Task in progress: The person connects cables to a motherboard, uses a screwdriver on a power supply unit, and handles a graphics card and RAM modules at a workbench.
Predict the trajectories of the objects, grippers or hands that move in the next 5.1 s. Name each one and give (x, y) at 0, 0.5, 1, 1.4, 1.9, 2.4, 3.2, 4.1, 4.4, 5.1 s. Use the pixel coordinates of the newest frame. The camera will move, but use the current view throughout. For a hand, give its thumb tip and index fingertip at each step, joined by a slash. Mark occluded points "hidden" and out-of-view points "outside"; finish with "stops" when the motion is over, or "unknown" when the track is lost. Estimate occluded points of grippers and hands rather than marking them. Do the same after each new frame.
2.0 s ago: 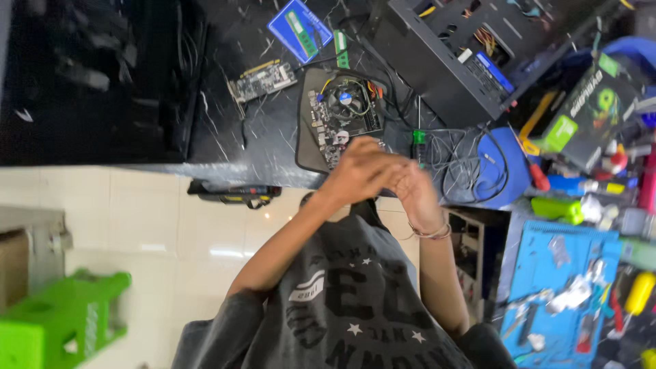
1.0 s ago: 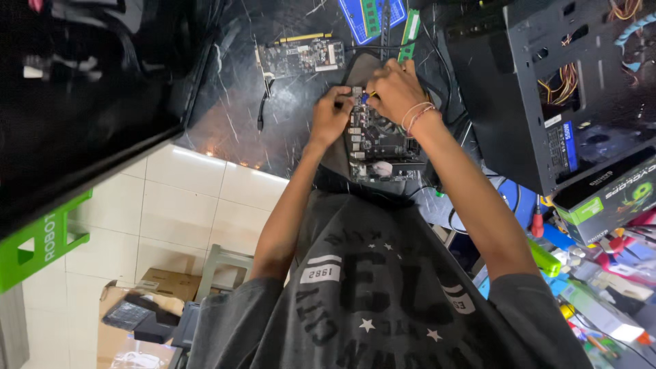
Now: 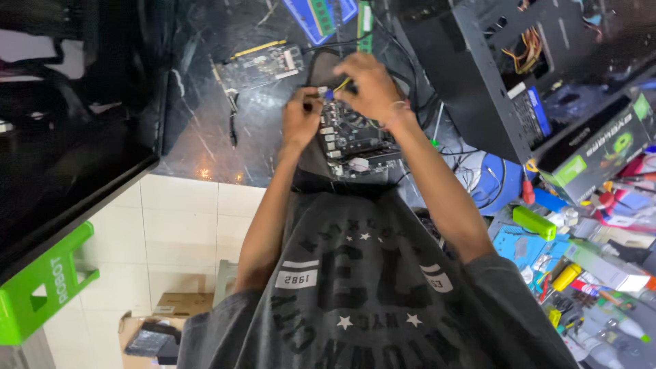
black motherboard with CPU fan: (357, 130) (368, 141) (363, 132) (362, 130) (366, 135) (368, 135) (361, 126) stops
left hand: (316, 102)/(317, 91) (382, 103)/(396, 95) (334, 107)/(329, 96) (319, 147)/(319, 142) (340, 181)/(334, 174) (351, 180)/(329, 168) (377, 164)/(328, 164) (373, 176)/(329, 164) (325, 183)/(319, 171) (228, 147)/(228, 135)
right hand: (342, 91)/(342, 82) (400, 127)/(406, 119) (389, 95)/(402, 101) (396, 101)/(408, 111) (426, 175)/(428, 178) (399, 157)/(405, 144) (393, 150)/(394, 149) (399, 150)/(406, 141) (406, 156)/(404, 170) (317, 188)/(315, 195)

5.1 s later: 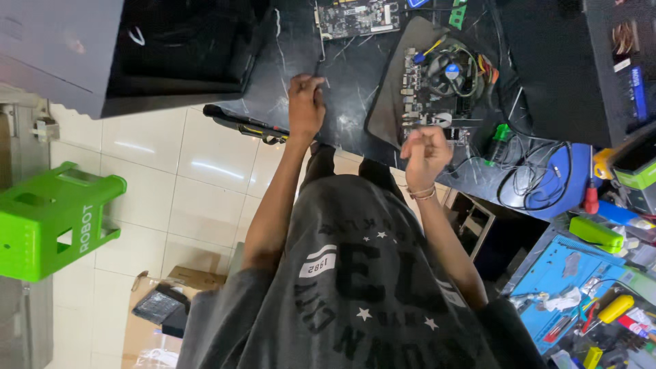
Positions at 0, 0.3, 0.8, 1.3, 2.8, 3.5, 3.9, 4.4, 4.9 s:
small graphics card with metal bracket: (358, 18) (358, 18) (358, 18) (347, 3) (330, 21) stops
black video adapter with short cable: (319, 70) (329, 72) (327, 55) (374, 19) (380, 44) (377, 46) (380, 50) (373, 60) (389, 47)
VGA cable with blue plug: hidden hidden hidden (375, 25) (375, 25) (375, 25) (375, 25) (385, 45) (401, 25)
left hand: (316, 90)/(320, 78) (331, 98)/(333, 86) (329, 98)/(322, 79) (339, 105)/(334, 81) (396, 117)/(397, 105) (396, 117)/(396, 109) (368, 122)/(357, 94) (337, 127)/(339, 128) (407, 42)/(390, 43)
right hand: (413, 131)/(408, 137) (341, 79)/(345, 69) (320, 63)/(327, 62) (327, 53)/(332, 50) (445, 129)/(488, 109) (451, 121)/(480, 112) (445, 68)/(446, 58) (390, 62)/(384, 40) (404, 46)/(397, 42)

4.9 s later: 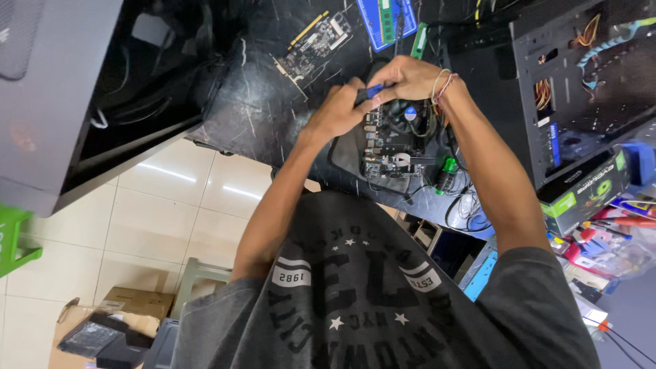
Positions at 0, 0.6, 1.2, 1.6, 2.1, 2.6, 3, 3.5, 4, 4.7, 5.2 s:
black video adapter with short cable: (359, 97) (329, 103) (331, 109) stops
VGA cable with blue plug: (374, 91) (361, 89) (324, 157) (336, 177) (365, 171) (372, 172) (376, 172) (378, 175) (378, 176) (380, 179) (383, 180)
left hand: (377, 99)/(360, 95) (350, 116)/(340, 109) (315, 149)/(319, 124) (346, 176)/(351, 149) (371, 167)/(366, 151) (373, 167)/(366, 155) (374, 167)/(367, 155) (375, 171)/(367, 157) (378, 171)/(368, 157) (381, 174)/(370, 162) (384, 174)/(373, 163)
right hand: (373, 100)/(367, 95) (367, 93)/(350, 87) (328, 149)/(326, 144) (352, 152)/(353, 146) (448, 166)/(461, 162) (433, 165)/(432, 155) (436, 166)/(434, 156) (437, 165)/(428, 160) (434, 162)/(421, 168) (430, 162)/(430, 157) (421, 160)/(432, 157)

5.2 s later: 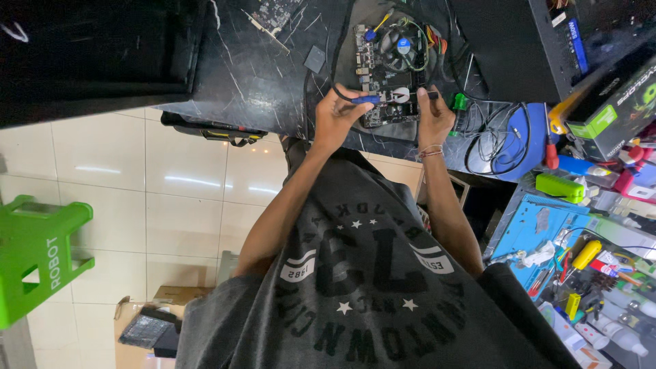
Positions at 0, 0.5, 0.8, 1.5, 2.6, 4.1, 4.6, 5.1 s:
VGA cable with blue plug: (366, 100) (353, 105) (348, 111) (364, 100) (366, 100) (364, 98) stops
left hand: (373, 104)/(361, 95) (356, 104)/(349, 86) (349, 112)/(355, 95) (368, 107)/(355, 99) (369, 107)/(355, 103) (372, 106)/(365, 86) (371, 103)/(364, 89) (393, 103)/(350, 91)

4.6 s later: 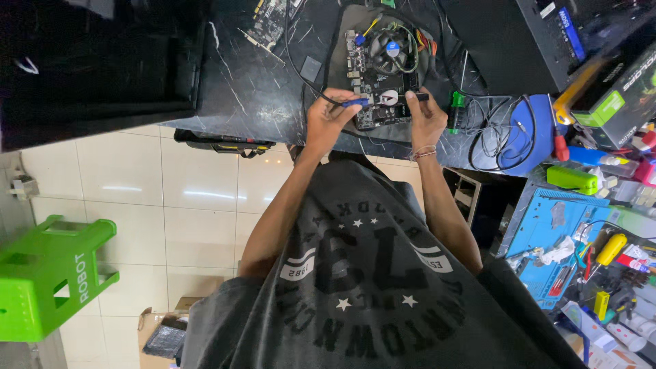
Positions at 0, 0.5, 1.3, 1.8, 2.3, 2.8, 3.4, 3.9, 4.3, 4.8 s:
black power cord: (527, 127) (527, 127) (527, 127) (527, 127) (527, 127) (527, 127) (527, 127) (527, 127) (527, 127) (516, 108)
left hand: (361, 106)/(353, 93) (383, 104)/(343, 97) (356, 103)/(359, 109) (346, 102)/(351, 108) (354, 101)/(350, 103) (414, 98)/(353, 94) (397, 95)/(349, 96) (433, 112)/(434, 128) (508, 112)/(506, 124) (527, 129)/(525, 125)
right hand: (408, 95)/(422, 90) (424, 93)/(425, 94) (422, 91)/(422, 91) (423, 96)/(426, 102) (421, 95)/(425, 102) (419, 94)/(423, 96) (420, 94)/(428, 97) (464, 105)/(454, 114) (504, 120)/(505, 111) (525, 100)/(540, 89)

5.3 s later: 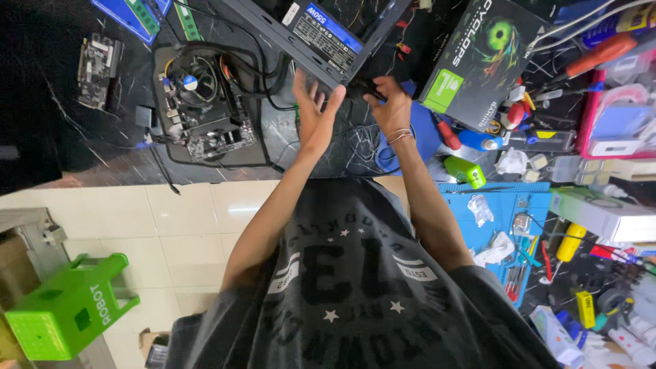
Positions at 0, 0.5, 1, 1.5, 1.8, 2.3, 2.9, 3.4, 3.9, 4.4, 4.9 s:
green and black screwdriver: (300, 113) (300, 113) hidden hidden hidden (304, 119) (313, 143) (293, 138) (268, 127) (250, 130) (297, 146)
black power cord: (373, 91) (368, 95) (366, 95) (365, 91) (365, 91) (358, 96) stops
left hand: (345, 92)/(302, 69) (341, 79)/(312, 65) (345, 80)/(325, 65) (351, 83)/(300, 65) (352, 87)/(301, 68) (298, 141)/(303, 138) (270, 150)/(281, 148) (250, 164)/(263, 162) (229, 170)/(239, 165) (219, 168)/(232, 164) (224, 179)/(238, 172)
right hand: (366, 96)/(374, 84) (365, 96)/(371, 93) (368, 95)/(368, 90) (362, 94)/(364, 90) (360, 92)/(362, 88) (310, 142)/(312, 137) (317, 162)/(313, 148) (265, 156)/(265, 141) (225, 141)/(228, 130) (199, 143)/(200, 135) (271, 154)/(272, 144)

